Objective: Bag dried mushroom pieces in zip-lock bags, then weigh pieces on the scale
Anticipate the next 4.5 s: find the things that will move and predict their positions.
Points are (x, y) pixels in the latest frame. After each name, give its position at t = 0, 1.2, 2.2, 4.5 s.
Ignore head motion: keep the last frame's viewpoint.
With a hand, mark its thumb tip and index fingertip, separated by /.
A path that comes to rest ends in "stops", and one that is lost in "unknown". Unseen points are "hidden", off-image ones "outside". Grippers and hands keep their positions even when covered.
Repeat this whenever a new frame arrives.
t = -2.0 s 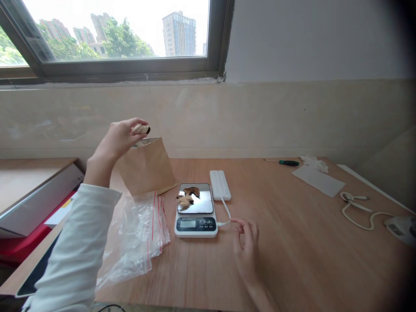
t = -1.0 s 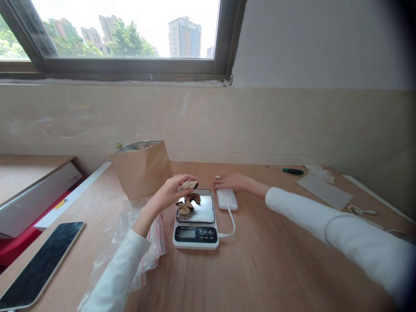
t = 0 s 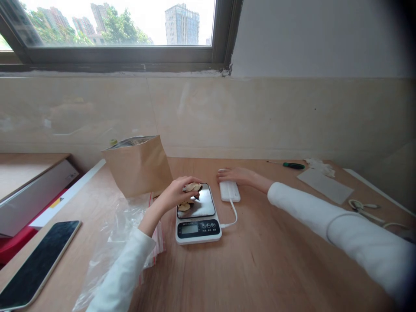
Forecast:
dark curved mushroom piece: (195, 195) (198, 193) (235, 203) hidden
pale dark-edged mushroom piece: (193, 187) (183, 187) (189, 196) hidden
tan mushroom slice: (185, 206) (185, 206) (194, 207) hidden
left hand: (198, 192)/(202, 184) (187, 190)/(187, 181) (202, 205)/(196, 193) (190, 186)/(192, 193)
right hand: (228, 179)/(219, 183) (204, 191)/(195, 184) (228, 211)/(229, 194) unknown

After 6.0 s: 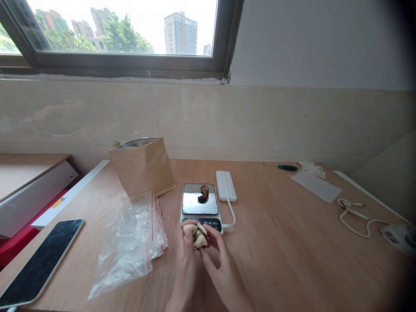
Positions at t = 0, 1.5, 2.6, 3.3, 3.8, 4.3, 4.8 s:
brown paper pouch: (144, 167) (144, 167) (151, 166) (155, 193) (154, 198) (157, 199) (150, 190)
pale dark-edged mushroom piece: (199, 237) (211, 201) stops
tan mushroom slice: (190, 229) (188, 201) (192, 199) stops
long tan mushroom slice: hidden hidden hidden hidden hidden (155, 214) (199, 211)
left hand: (188, 229)/(195, 226) (187, 195)/(181, 195) (137, 138)/(131, 132) (128, 200)/(123, 200) (136, 217)/(128, 225) (137, 213)/(129, 211) (129, 185)/(124, 187)
right hand: (203, 250)/(203, 228) (235, 221)/(234, 212) (265, 247)/(259, 240) (161, 221)/(154, 221) unknown

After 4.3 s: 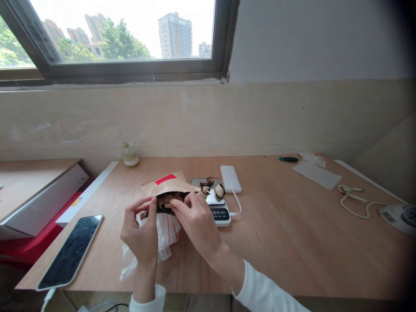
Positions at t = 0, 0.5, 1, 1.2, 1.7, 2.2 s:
brown paper pouch: (170, 190) (164, 182) (164, 184) (162, 181) (158, 168) (157, 162)
dark curved mushroom piece: (207, 182) (207, 182) (207, 182) (207, 182) (208, 174) (203, 169)
long tan mushroom slice: (169, 205) (208, 201) (201, 199) stops
left hand: (156, 202)/(148, 200) (147, 178)/(142, 180) (147, 183)/(144, 181) (145, 178)/(143, 174) (130, 159)/(131, 150) (139, 175)/(130, 164)
right hand: (177, 208)/(172, 204) (221, 211)/(217, 203) (212, 201)/(204, 198) (215, 187)/(205, 183) (211, 176)/(211, 177) (205, 176)/(198, 168)

